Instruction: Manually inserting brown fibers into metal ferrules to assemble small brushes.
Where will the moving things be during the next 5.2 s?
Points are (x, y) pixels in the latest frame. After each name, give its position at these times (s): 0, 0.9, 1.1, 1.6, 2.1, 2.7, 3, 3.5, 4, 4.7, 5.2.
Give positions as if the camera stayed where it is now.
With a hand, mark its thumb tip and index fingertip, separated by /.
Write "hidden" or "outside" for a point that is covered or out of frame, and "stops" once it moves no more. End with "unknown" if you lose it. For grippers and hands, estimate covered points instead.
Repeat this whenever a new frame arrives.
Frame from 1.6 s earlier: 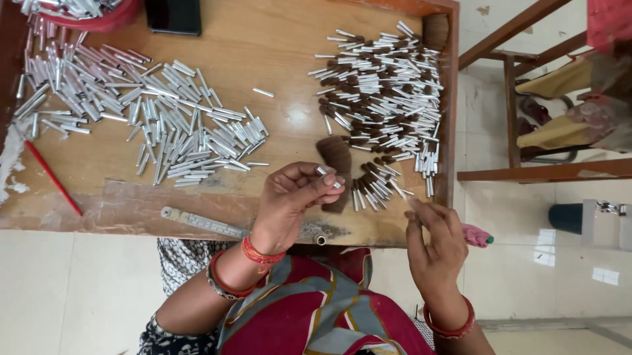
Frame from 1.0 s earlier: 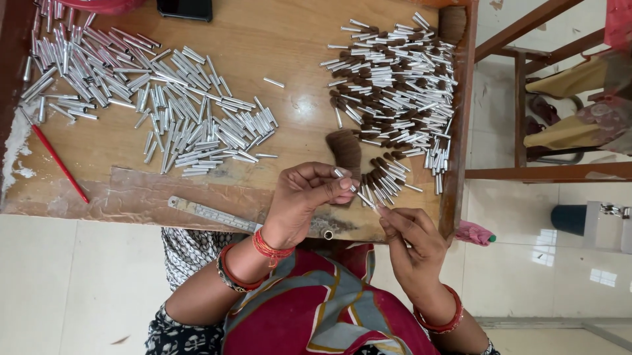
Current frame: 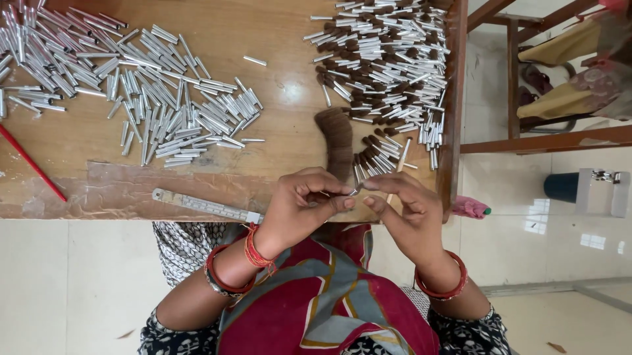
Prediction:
silver metal ferrule: (352, 193) (333, 221) (327, 225) (300, 222) (289, 215) (292, 218) (392, 165) hidden hidden hidden hidden
left hand: (348, 203)/(349, 192) (332, 232)/(330, 222) (325, 237)/(316, 220) (252, 235)/(257, 213) (245, 229)/(251, 206) (259, 230)/(254, 209) (290, 190)/(290, 174) (344, 144)/(343, 105) (343, 171)/(343, 122) (337, 184)/(355, 122) (341, 189)/(357, 126)
right hand: (371, 198)/(372, 186) (343, 220)/(344, 213) (329, 232)/(331, 218) (312, 231)/(302, 218) (301, 223)/(289, 214) (308, 226)/(296, 215) (394, 161)/(394, 148) (359, 203)/(343, 192) (370, 206)/(349, 195) (353, 205)/(347, 196) (352, 212)/(346, 202)

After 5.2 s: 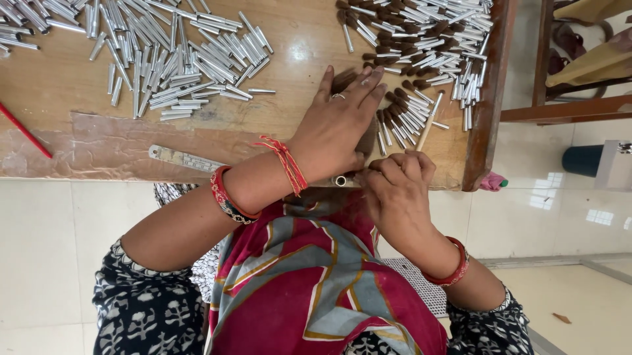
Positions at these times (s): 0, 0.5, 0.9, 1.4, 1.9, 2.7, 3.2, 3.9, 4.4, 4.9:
small brass cup: (340, 180) (340, 180) (340, 180) (340, 180) (340, 180) (351, 179) (352, 187) (350, 182) (350, 180) (346, 178)
tuft of brown fibers: (359, 175) (353, 178) (346, 191) (344, 211) (368, 202) (353, 181) (357, 187) (352, 182) stops
left hand: (356, 159)/(379, 87) (342, 152)/(340, 99) (334, 213)/(331, 190) (344, 213)/(343, 212) (318, 197)/(317, 195) (339, 187)/(347, 171) (343, 197)/(341, 158) (345, 197)/(338, 171) (348, 195)/(338, 170) (341, 188)/(339, 172)
right hand: (367, 184)/(362, 174) (364, 190)/(356, 175) (358, 199)/(357, 189) (348, 222)/(351, 200) (371, 206)/(370, 198) (356, 191)/(359, 168) (355, 200)/(366, 169) (355, 186)/(348, 167) stops

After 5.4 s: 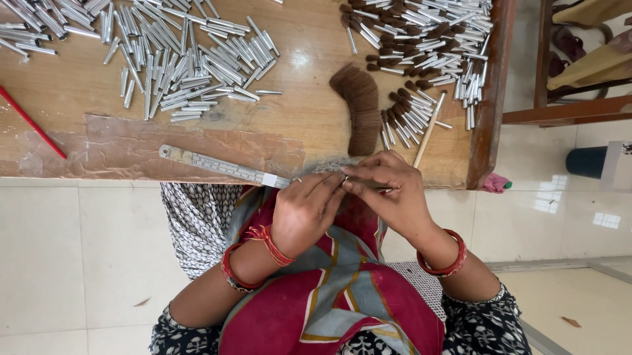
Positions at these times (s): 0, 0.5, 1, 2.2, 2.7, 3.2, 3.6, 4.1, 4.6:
tuft of brown fibers: (348, 180) (355, 192) (353, 209) (353, 200) (354, 197) (357, 206) stops
silver metal ferrule: hidden hidden hidden hidden (337, 186) (353, 208) (352, 209) (350, 200) (351, 202)
left hand: (340, 191)/(340, 177) (346, 210)/(347, 200) (346, 211)/(352, 215) (241, 109)/(243, 109) (333, 197)/(346, 174) (340, 198)/(341, 195) (339, 199)/(340, 194) (336, 193)/(335, 188) (336, 196)/(335, 190)
right hand: (349, 188)/(347, 168) (368, 200)/(365, 192) (363, 214)/(361, 205) (366, 205)/(360, 196) (371, 204)/(366, 196) (366, 213)/(368, 204) (359, 210)/(361, 201) (366, 206)/(361, 191) (359, 213)/(357, 189)

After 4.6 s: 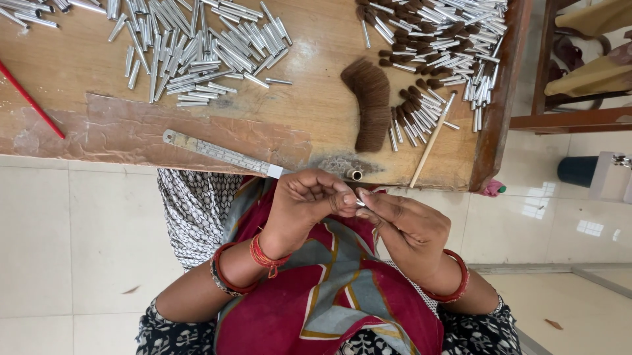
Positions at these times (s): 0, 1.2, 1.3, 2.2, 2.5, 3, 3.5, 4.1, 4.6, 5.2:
thin wooden stick: (433, 140) (433, 140) (433, 140) (433, 140) (462, 138) (369, 180) (368, 183) (457, 133) stops
silver metal ferrule: (359, 203) (358, 198) (357, 198) (339, 169) (333, 160) (336, 157) (339, 160) (354, 177) (360, 187) (360, 188)
left hand: (344, 197)/(343, 190) (342, 200)/(340, 192) (342, 199)/(339, 192) (336, 171)/(337, 165) (329, 163)/(329, 156) (330, 159)/(330, 153) (337, 169)/(333, 159) (351, 190)/(350, 176) (359, 201)/(357, 189) (356, 200)/(354, 188)
right hand: (367, 215)/(367, 191) (358, 223)/(371, 194) (358, 223)/(370, 193) (446, 137)/(474, 121) (464, 140)/(496, 114) (389, 197)/(376, 179) (378, 195)/(372, 180) (411, 164)/(414, 154) (367, 189)/(369, 182) (368, 191)/(368, 183)

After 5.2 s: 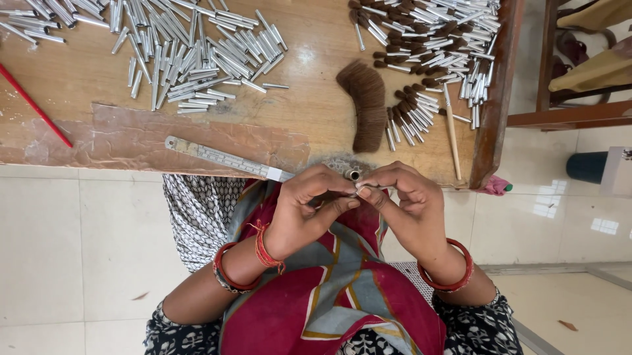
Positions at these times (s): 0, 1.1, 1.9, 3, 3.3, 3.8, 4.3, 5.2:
silver metal ferrule: (357, 190) (297, 184) (374, 157) (394, 145) stops
tuft of brown fibers: hidden hidden hidden hidden (370, 168) (370, 175) (367, 175) (358, 204)
left hand: (353, 203)/(351, 191) (259, 193)/(260, 172) (309, 164)/(302, 141) (368, 160)/(385, 78) (362, 157)/(384, 81) (366, 155)/(382, 79) (353, 145)/(345, 84) (348, 208)/(350, 204)
right hand: (364, 193)/(364, 185) (314, 194)/(305, 182) (386, 170)/(384, 157) (378, 182)/(374, 169) (375, 178)/(372, 167) (378, 185)/(373, 176) (374, 186)/(369, 170) (362, 215)/(362, 200)

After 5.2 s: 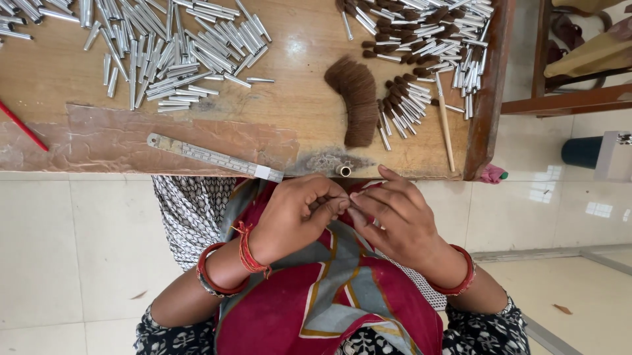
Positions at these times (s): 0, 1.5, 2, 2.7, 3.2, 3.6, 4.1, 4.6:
small brass cup: (344, 171) (367, 166) (347, 182) (346, 187) (347, 173) stops
tuft of brown fibers: (349, 200) (382, 175) (358, 184) (353, 186) (349, 173) stops
left hand: (339, 204)/(341, 200) (352, 178)/(359, 159) (336, 188)/(336, 172) (335, 196)/(334, 173) (331, 191)/(325, 165) (341, 188)/(331, 168) (341, 183)/(336, 167) (336, 182)/(335, 167)
right hand: (353, 211)/(352, 196) (397, 173)/(395, 167) (364, 188)/(363, 176) (355, 204)/(356, 177) (352, 178)/(347, 161) (352, 181)/(345, 161) stops

